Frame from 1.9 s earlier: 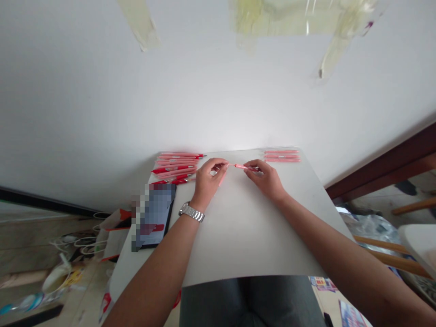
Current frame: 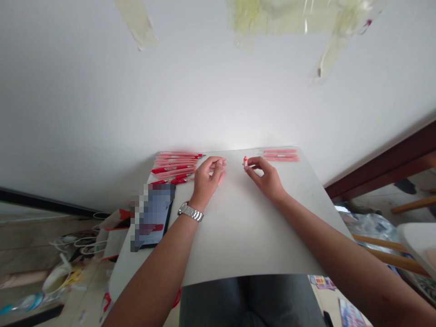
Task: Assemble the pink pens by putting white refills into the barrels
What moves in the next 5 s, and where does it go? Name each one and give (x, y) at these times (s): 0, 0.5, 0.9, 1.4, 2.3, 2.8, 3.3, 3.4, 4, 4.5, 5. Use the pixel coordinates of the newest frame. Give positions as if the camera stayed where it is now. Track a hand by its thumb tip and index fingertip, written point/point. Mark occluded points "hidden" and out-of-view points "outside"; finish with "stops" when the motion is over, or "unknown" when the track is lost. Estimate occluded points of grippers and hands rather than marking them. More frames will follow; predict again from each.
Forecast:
pink pen barrel half with red end: (246, 163) (247, 163) (248, 164) (248, 164) (248, 163) (248, 164) (248, 164) (248, 164) (243, 166) (240, 171) (240, 172)
white pen refill: (213, 191) (213, 191) (213, 191) (213, 191) (214, 181) (215, 173) (214, 170) (214, 169) (214, 162) (216, 158) (223, 162)
left hand: (223, 162)/(226, 162) (222, 162)/(225, 162) (219, 161)/(221, 162) (214, 167)/(217, 166) (215, 175)/(211, 176) (215, 175)/(211, 177) (214, 169)/(212, 171) (213, 167)/(212, 168) (212, 158)/(209, 161) (213, 157)/(210, 160) (223, 161)/(221, 164)
right hand: (246, 168)/(247, 166) (248, 166)/(248, 164) (247, 167)/(249, 165) (248, 166)/(249, 164) (249, 166)/(250, 164) (248, 166)/(250, 164) (248, 166)/(250, 164) (248, 165)/(250, 164) (245, 172)/(245, 168) (244, 175)/(242, 172) (243, 175)/(240, 173)

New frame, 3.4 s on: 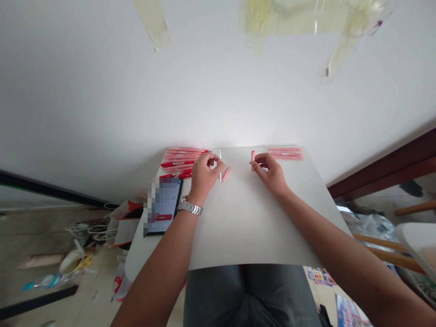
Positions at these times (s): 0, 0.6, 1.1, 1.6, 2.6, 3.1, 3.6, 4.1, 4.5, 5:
pink pen barrel half with red end: (253, 161) (248, 163) (245, 168) (244, 168) (244, 167) (242, 167) (243, 167) (243, 167) (242, 167) (250, 160)
white pen refill: (221, 165) (221, 159) (223, 156) (230, 159) (231, 157) (229, 157) (229, 157) (229, 157) (228, 156) (217, 156)
left hand: (219, 163)/(218, 164) (218, 154)/(215, 157) (219, 153)/(216, 157) (229, 158)/(227, 161) (232, 159)/(230, 161) (232, 158)/(231, 159) (232, 158)/(231, 159) (232, 158)/(231, 160) (232, 159)/(230, 160) (214, 152)/(214, 157)
right hand: (252, 163)/(254, 161) (249, 169)/(250, 165) (248, 172)/(246, 169) (247, 172)/(244, 169) (247, 170)/(244, 169) (246, 171)/(244, 169) (246, 170)/(245, 169) (245, 171)/(244, 169) (245, 171)/(245, 170) (252, 163)/(248, 162)

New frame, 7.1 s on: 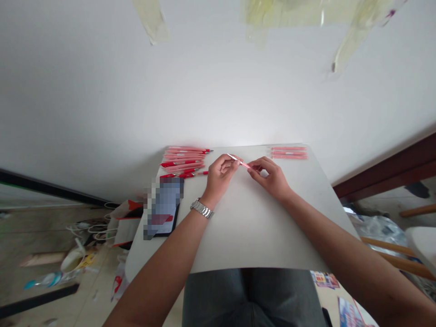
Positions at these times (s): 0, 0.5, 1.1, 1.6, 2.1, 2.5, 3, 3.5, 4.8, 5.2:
pink tapered pen barrel half: hidden hidden (230, 171) (229, 165) (217, 153) (216, 152) (222, 153) (233, 158) stops
white pen refill: (236, 159) (237, 156) (242, 152) (241, 152) (237, 160) (234, 161) (237, 161) hidden hidden hidden
left hand: (241, 162)/(239, 163) (239, 161)/(238, 160) (232, 171)/(230, 171) (232, 168)/(231, 161) (217, 153)/(216, 155) (217, 152)/(215, 155) (224, 153)/(220, 155) (235, 159)/(231, 160) stops

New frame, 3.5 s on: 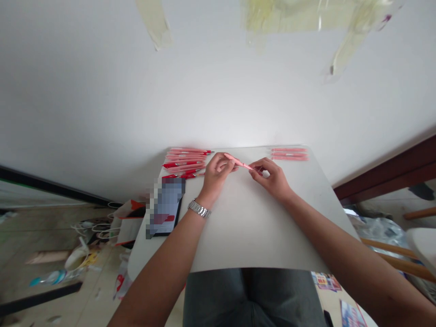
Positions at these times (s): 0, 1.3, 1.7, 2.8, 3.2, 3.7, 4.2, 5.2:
pink pen barrel half with red end: (249, 168) (249, 165) (251, 166) (249, 167) (253, 168) (250, 177) (254, 170) (250, 168)

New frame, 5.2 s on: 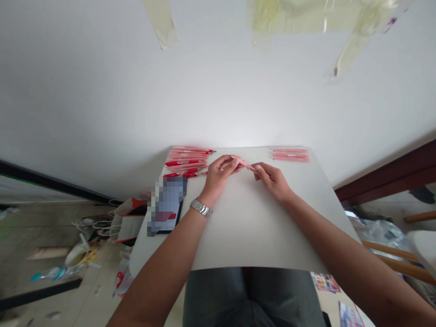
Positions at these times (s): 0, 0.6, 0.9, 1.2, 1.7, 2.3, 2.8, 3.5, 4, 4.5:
pink tapered pen barrel half: (240, 162) (241, 162) (241, 162) (241, 162) (232, 157) (214, 152) (218, 157) (225, 162) (222, 160) (220, 160)
white pen refill: hidden hidden hidden hidden (246, 166) (249, 161) (252, 159) (251, 159) (247, 162) (245, 165)
tiny metal spring: hidden hidden hidden hidden hidden (230, 171) (231, 170) (232, 158) (235, 153) (239, 160)
left hand: (238, 160)/(239, 160) (240, 161)/(241, 161) (240, 162)/(241, 161) (240, 162)/(242, 161) (231, 155)/(232, 158) (216, 154)/(218, 158) (230, 171)/(229, 170) (231, 161)/(231, 165) (234, 157)/(232, 162) (234, 157)/(233, 158)

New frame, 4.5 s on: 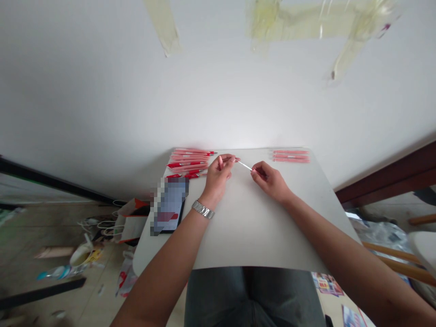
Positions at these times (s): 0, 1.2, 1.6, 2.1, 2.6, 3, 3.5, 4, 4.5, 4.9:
pink tapered pen barrel half: (221, 162) (214, 162) (215, 161) (221, 162) (223, 162) (229, 163) (237, 161) (240, 164) stops
left hand: (235, 159)/(234, 159) (221, 152)/(228, 164) (217, 152)/(229, 158) (227, 155)/(232, 164) (230, 156)/(234, 164) (239, 161)/(238, 162) (240, 162)/(240, 164) (243, 166)/(246, 165) stops

